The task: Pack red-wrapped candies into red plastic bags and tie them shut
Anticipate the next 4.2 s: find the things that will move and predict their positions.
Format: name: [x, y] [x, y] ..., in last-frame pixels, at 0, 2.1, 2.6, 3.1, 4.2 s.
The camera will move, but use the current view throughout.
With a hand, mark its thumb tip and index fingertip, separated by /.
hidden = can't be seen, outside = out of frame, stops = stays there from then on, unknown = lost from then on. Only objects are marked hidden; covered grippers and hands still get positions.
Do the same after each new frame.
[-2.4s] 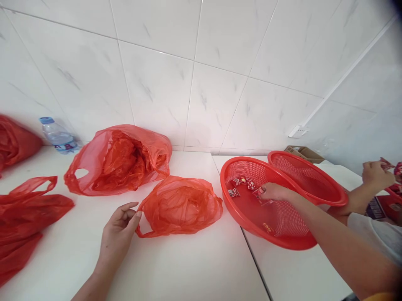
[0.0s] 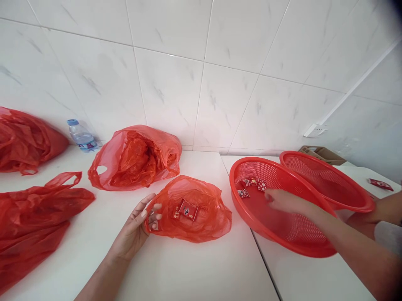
handful of red-wrapped candies: [244, 188] [245, 191] hidden hidden [198, 221]
left hand: [148, 210]/[152, 196] [148, 212]/[154, 195] [148, 212]/[153, 195] [149, 213]/[155, 196] [142, 220]/[147, 195]
right hand: [271, 204]/[271, 203] [249, 180]/[250, 181] unknown

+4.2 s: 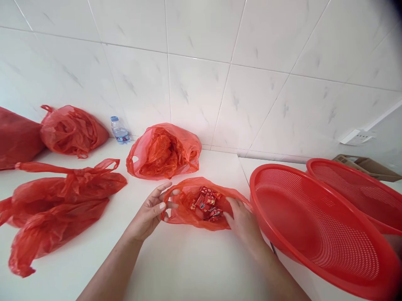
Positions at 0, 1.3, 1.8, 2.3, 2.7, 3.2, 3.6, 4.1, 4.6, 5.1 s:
red plastic bag: [204, 205] [205, 205] [206, 207] [201, 218] [200, 188] [199, 197] [196, 204] [201, 203] stops
right hand: [228, 211]/[225, 198] [237, 225]/[252, 205] [271, 210]/[267, 203] unknown

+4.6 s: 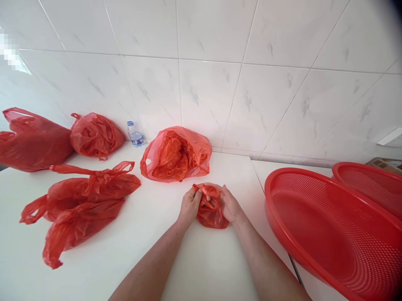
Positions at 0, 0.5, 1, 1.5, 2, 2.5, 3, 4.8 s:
red plastic bag: [211, 208] [211, 209] [213, 208] [214, 206] [210, 200] [213, 203] [206, 218] [139, 219]
left hand: [203, 189]/[207, 193] [200, 188]/[204, 183] [207, 193]/[211, 190] [203, 192]/[209, 188] [180, 184]/[184, 190] [191, 192]/[186, 181] [196, 215]/[203, 204] unknown
right hand: [220, 185]/[208, 186] [209, 198]/[207, 185] [216, 193]/[211, 188] [225, 187]/[221, 182] [241, 184]/[244, 184] [229, 185]/[226, 183] [208, 199]/[207, 198] [208, 201]/[207, 199]

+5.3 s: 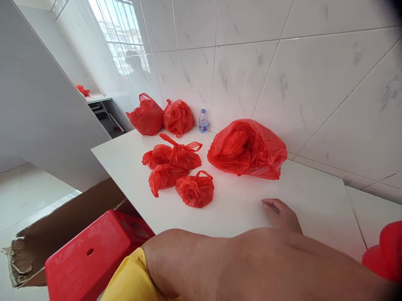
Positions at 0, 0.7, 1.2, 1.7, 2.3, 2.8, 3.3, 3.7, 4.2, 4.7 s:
red plastic bag: [195, 190] [193, 185] [201, 193] [186, 168] stops
tied red plastic bag: [165, 177] [165, 177] [165, 177] [162, 178] [175, 180] [184, 176] [178, 184] [172, 177] [153, 166] [153, 166]
tied red bag with long handles: [185, 157] [185, 157] [185, 157] [185, 157] [185, 157] [193, 156] [188, 160] [181, 159] [175, 146] [175, 146]

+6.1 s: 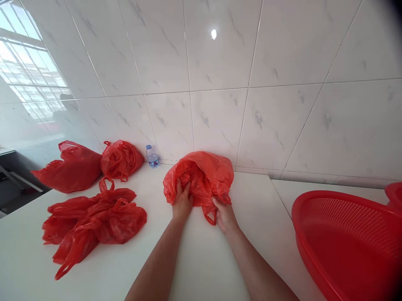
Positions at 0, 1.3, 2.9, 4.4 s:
empty red plastic bag: [207, 196] [226, 213] [219, 237] [229, 264]
large red bag stuffed with bags: [199, 174] [195, 175] [195, 183] [195, 183]
left hand: [190, 196]/[190, 182] [194, 196]/[182, 180] [183, 225]/[181, 228] [218, 258]/[226, 249]
right hand: [214, 197]/[214, 193] [263, 231]/[261, 236] [235, 251]/[233, 240] [247, 296]/[231, 263]

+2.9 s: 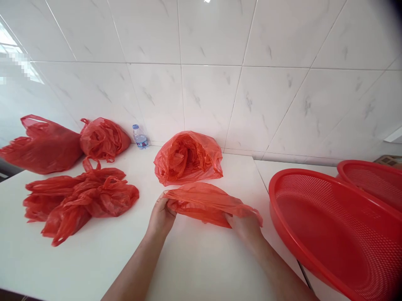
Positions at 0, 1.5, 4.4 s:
empty red plastic bag: [207, 205] [216, 223] [186, 207]
red plastic mesh basket: [373, 182] [373, 182] [285, 172]
left hand: [175, 195]/[174, 199] [207, 220]/[213, 214] [189, 215]/[194, 211]
right hand: [220, 215]/[219, 207] [228, 242]/[217, 222] [327, 231]/[302, 229]

